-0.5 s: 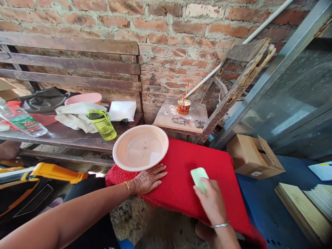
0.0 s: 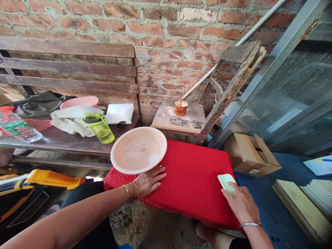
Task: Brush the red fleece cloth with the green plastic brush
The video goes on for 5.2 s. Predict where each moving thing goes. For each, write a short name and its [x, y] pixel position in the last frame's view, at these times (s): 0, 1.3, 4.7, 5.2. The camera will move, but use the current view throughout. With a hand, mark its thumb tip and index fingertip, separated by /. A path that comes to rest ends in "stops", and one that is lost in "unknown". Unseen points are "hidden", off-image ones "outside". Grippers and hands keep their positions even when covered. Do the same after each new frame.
green plastic brush: [228, 184] [219, 187] [227, 188] [235, 192]
left hand: [158, 183]/[165, 175] [160, 142]/[160, 142] [163, 135]/[166, 139] [194, 136]/[193, 141]
right hand: [223, 188]/[225, 183] [216, 192]/[217, 186] [222, 189]/[224, 187] [230, 195]/[230, 191]

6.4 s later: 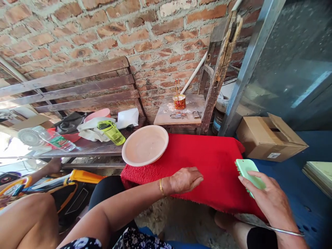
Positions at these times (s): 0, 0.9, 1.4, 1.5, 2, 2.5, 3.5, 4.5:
green plastic brush: [251, 175] [194, 177] [184, 179] [182, 178] [198, 175] [237, 174] [199, 158] [182, 152]
left hand: [203, 181]/[203, 183] [159, 191]/[165, 176] [160, 190]/[164, 176] [160, 189]/[164, 176] [160, 190]/[164, 176] [160, 192]/[164, 176] [157, 179]/[163, 172] [157, 179]/[163, 172]
right hand: [242, 176]/[246, 174] [191, 183]/[194, 179] [180, 184]/[184, 180] [177, 184]/[181, 180] [193, 181]/[198, 177] [229, 175]/[237, 175] [197, 163]/[199, 159] [183, 159]/[182, 152]

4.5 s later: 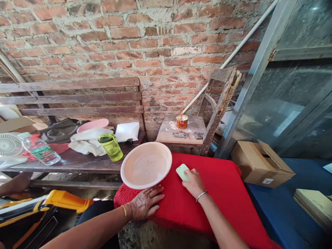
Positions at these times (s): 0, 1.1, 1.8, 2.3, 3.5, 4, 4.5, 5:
green plastic brush: [184, 173] [228, 168] [215, 159] [201, 179] [247, 182] [188, 170] [211, 169] [220, 169]
right hand: [186, 181]/[184, 173] [222, 170]/[225, 169] [213, 163]/[215, 161] [200, 187]/[200, 182] [240, 182]/[245, 181] [188, 177]/[187, 173] [208, 173]/[210, 171] [214, 171]/[218, 171]

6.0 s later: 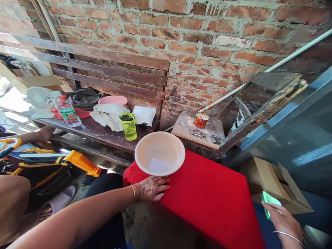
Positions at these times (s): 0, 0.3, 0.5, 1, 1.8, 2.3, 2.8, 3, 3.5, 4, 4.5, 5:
green plastic brush: [271, 205] [236, 199] [197, 191] [223, 200] [268, 215] [215, 193] [230, 208] [201, 203] [268, 240] outside [238, 208] [209, 195]
right hand: [265, 197]/[266, 204] [231, 199]/[231, 200] [196, 199]/[198, 196] unknown

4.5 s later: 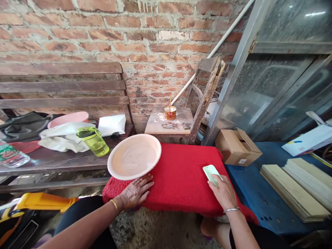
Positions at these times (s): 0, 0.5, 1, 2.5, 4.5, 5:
green plastic brush: [213, 174] [188, 175] [213, 168] [197, 157] hidden [163, 191]
right hand: [213, 181]/[213, 177] [188, 182]/[189, 178] [208, 173]/[210, 172] [196, 162]/[197, 160] unknown

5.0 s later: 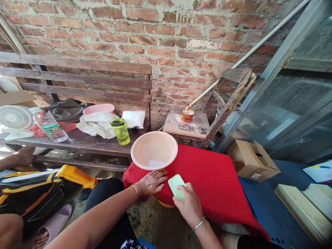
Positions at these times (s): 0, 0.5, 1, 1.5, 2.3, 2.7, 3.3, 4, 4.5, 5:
green plastic brush: [178, 187] [253, 212] [249, 215] [210, 209] [227, 206] [239, 205] [226, 185] [217, 171] [247, 188] [256, 199]
right hand: [177, 197]/[176, 190] [243, 216]/[243, 211] [246, 223]/[246, 216] [214, 224]/[210, 213] [229, 216]/[228, 210] [234, 211]/[236, 206] unknown

